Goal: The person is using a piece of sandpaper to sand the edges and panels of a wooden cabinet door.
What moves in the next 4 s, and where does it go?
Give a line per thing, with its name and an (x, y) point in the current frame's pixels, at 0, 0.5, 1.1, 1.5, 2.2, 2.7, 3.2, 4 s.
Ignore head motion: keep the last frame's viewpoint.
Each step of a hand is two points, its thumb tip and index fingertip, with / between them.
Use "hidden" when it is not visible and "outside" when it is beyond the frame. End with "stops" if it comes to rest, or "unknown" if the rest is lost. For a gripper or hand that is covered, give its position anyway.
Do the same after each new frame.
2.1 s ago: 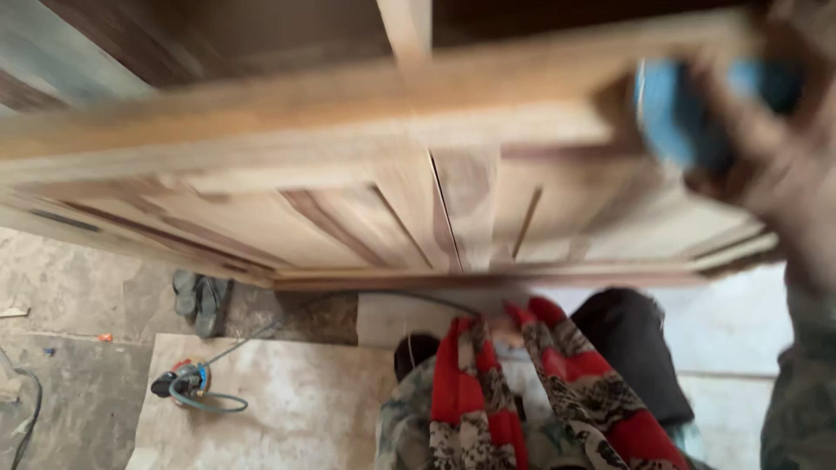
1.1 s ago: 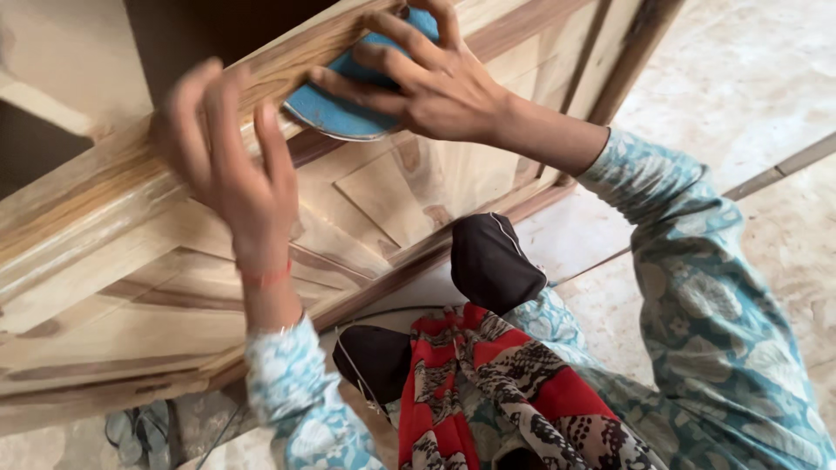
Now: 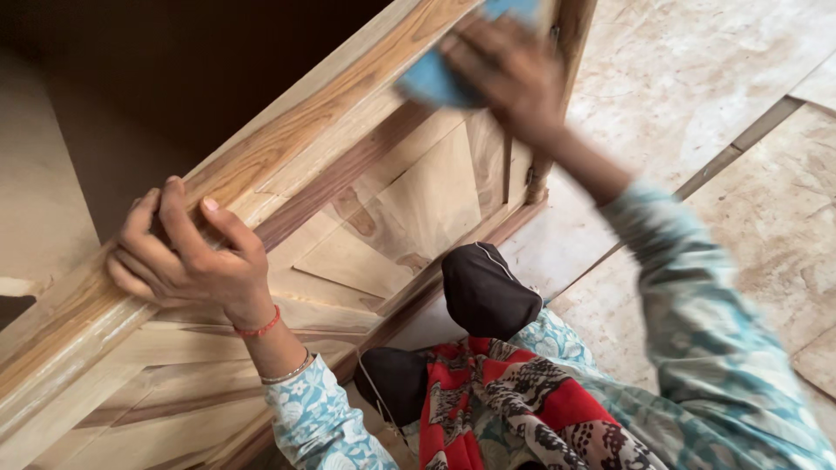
blue half-round folded sandpaper: (464, 59) (473, 27) outside (466, 15) (311, 157) (348, 95) (304, 130) (317, 138)
left hand: (195, 211)/(178, 183) (197, 213)/(183, 183) (196, 223)/(184, 191) (187, 225)/(179, 197) (188, 241)/(171, 197) (196, 252)/(176, 204) (201, 260)/(182, 195) (207, 267)/(187, 196)

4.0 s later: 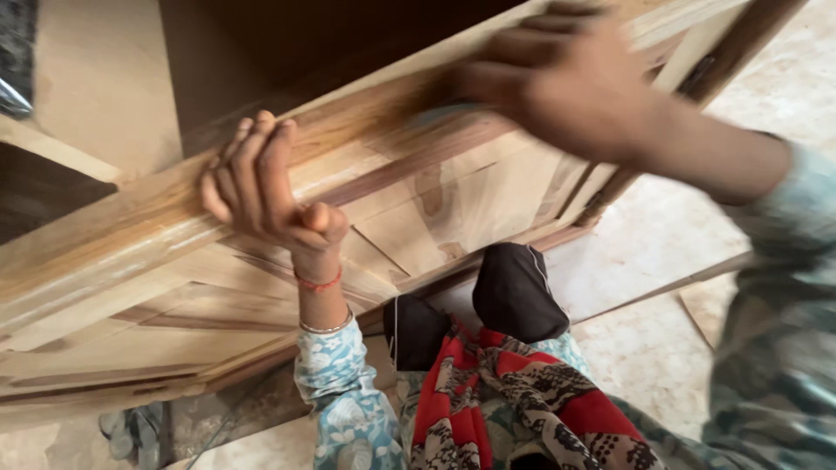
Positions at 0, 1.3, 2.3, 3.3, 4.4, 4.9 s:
blue half-round folded sandpaper: (455, 112) (558, 106) (699, 43) (669, 45) (707, 53) (574, 101)
left hand: (309, 211)/(292, 127) (453, 145)/(441, 73) (466, 109)/(437, 74) (547, 99)/(475, 35) (555, 109)/(486, 31) (542, 122)/(567, 72)
right hand: (484, 94)/(468, 82) (520, 137)/(519, 111) (667, 66)/(657, 27) (635, 65)/(661, 20) (697, 54)/(715, 10) (544, 114)/(547, 78)

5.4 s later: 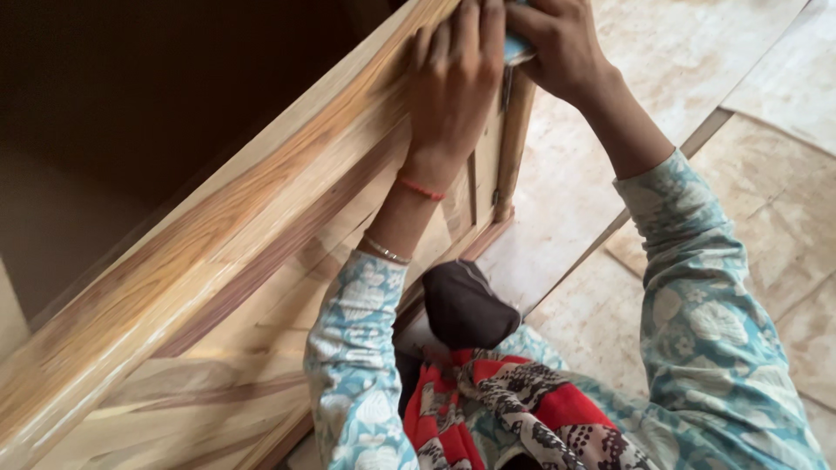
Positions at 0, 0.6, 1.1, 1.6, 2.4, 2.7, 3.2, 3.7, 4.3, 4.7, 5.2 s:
blue half-round folded sandpaper: (513, 37) (409, 125) (319, 184) (530, 30) (229, 282) (205, 301) (464, 77) (466, 62) (156, 342) (42, 427) (255, 253)
left hand: (481, 24)/outside (377, 140)/(375, 110) (275, 197)/(282, 163) (497, 18)/outside (191, 288)/(192, 260) (172, 297)/(171, 283) (431, 75)/(428, 47) (432, 70)/(428, 28) (121, 352)/(109, 356) (21, 421)/(3, 426) (218, 257)/(203, 245)
right hand: (504, 39)/(493, 12) (385, 131)/(385, 111) (311, 197)/(292, 174) (496, 32)/(504, 10) (232, 289)/(207, 265) (225, 298)/(187, 279) (453, 88)/(438, 59) (475, 68)/(453, 48) (149, 355)/(127, 338) (85, 420)/(21, 415) (256, 247)/(194, 242)

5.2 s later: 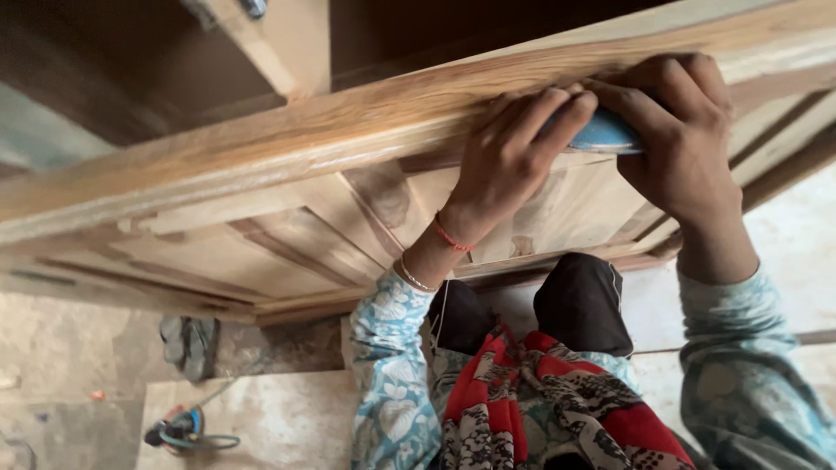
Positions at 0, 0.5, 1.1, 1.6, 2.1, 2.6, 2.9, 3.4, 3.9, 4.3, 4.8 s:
blue half-round folded sandpaper: (614, 127) (355, 173) (577, 136) (481, 141) (353, 136) (659, 110) (608, 120) (324, 160) (527, 125) (657, 102) (366, 151)
left hand: (563, 113)/(581, 94) (329, 163)/(329, 148) (536, 126)/(549, 110) (435, 141)/(457, 120) (336, 141)/(337, 125) (591, 104)/(629, 78) (560, 112)/(585, 87) (300, 159)/(304, 140) (479, 114)/(502, 101) (589, 101)/(613, 79) (344, 139)/(347, 130)
right hand: (611, 123)/(589, 85) (365, 173)/(342, 136) (578, 123)/(554, 90) (491, 136)/(476, 106) (399, 149)/(369, 104) (671, 113)/(649, 60) (612, 116)/(603, 68) (343, 171)/(319, 129) (549, 120)/(528, 83) (645, 108)/(639, 57) (383, 151)/(366, 110)

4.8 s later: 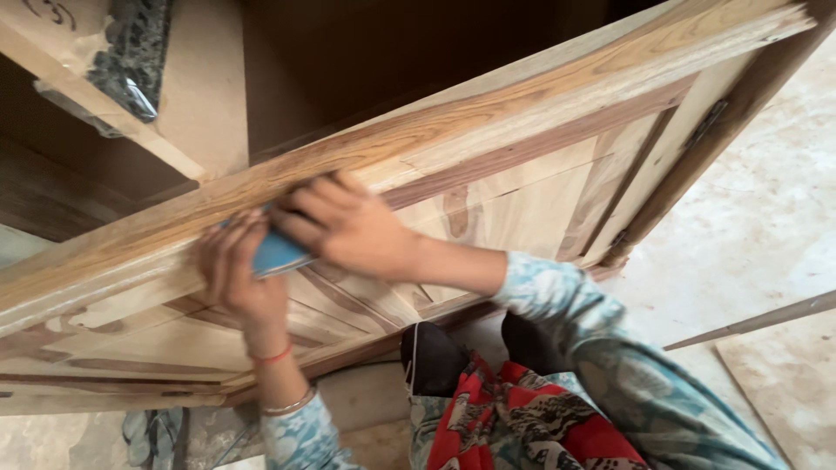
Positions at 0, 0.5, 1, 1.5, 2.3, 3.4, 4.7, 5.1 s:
blue half-round folded sandpaper: (290, 238) (430, 211) (522, 172) (274, 245) (634, 154) (509, 195) (346, 268) (440, 235)
left hand: (270, 228)/(271, 221) (393, 202)/(399, 194) (472, 176)/(489, 157) (247, 241)/(253, 233) (578, 157)/(595, 139) (460, 188)/(481, 179) (309, 256)/(315, 256) (404, 224)/(404, 224)
right hand: (304, 236)/(279, 205) (438, 208)/(412, 183) (531, 166)/(503, 149) (300, 246)/(270, 218) (620, 150)/(615, 121) (532, 186)/(505, 166) (359, 278)/(347, 241) (448, 247)/(442, 210)

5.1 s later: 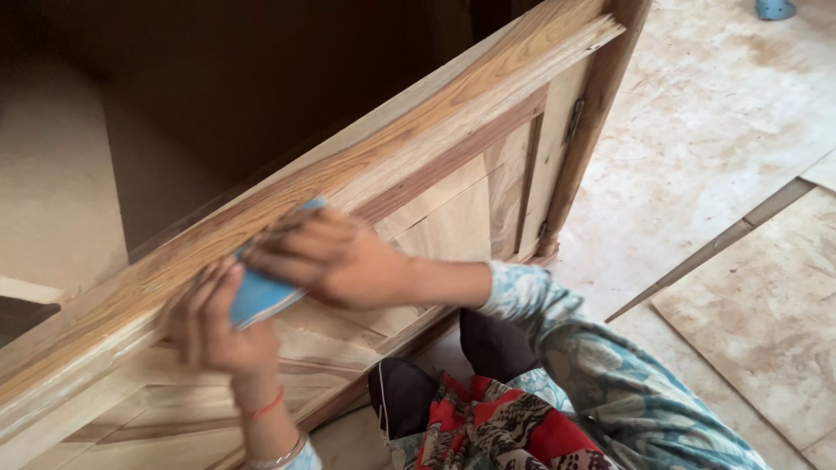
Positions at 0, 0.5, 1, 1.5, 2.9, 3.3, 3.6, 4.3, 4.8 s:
blue half-round folded sandpaper: (272, 272) (477, 133) (580, 49) (634, 11) (259, 268) (292, 266) (454, 173) (775, 132) (728, 126)
left hand: (239, 270)/(237, 271) (434, 137)/(441, 122) (540, 58)/(546, 49) (592, 36)/(592, 20) (229, 265)/(235, 258) (261, 271)/(261, 261) (416, 187)/(430, 168) (567, 86)/(574, 41) (458, 157)/(442, 123)
right hand: (279, 281)/(250, 252) (467, 135)/(450, 116) (578, 49)/(561, 34) (623, 16)/(609, 4) (277, 255)/(252, 235) (306, 256)/(276, 237) (469, 157)/(449, 151) (747, 159)/(758, 147) (715, 144)/(731, 118)

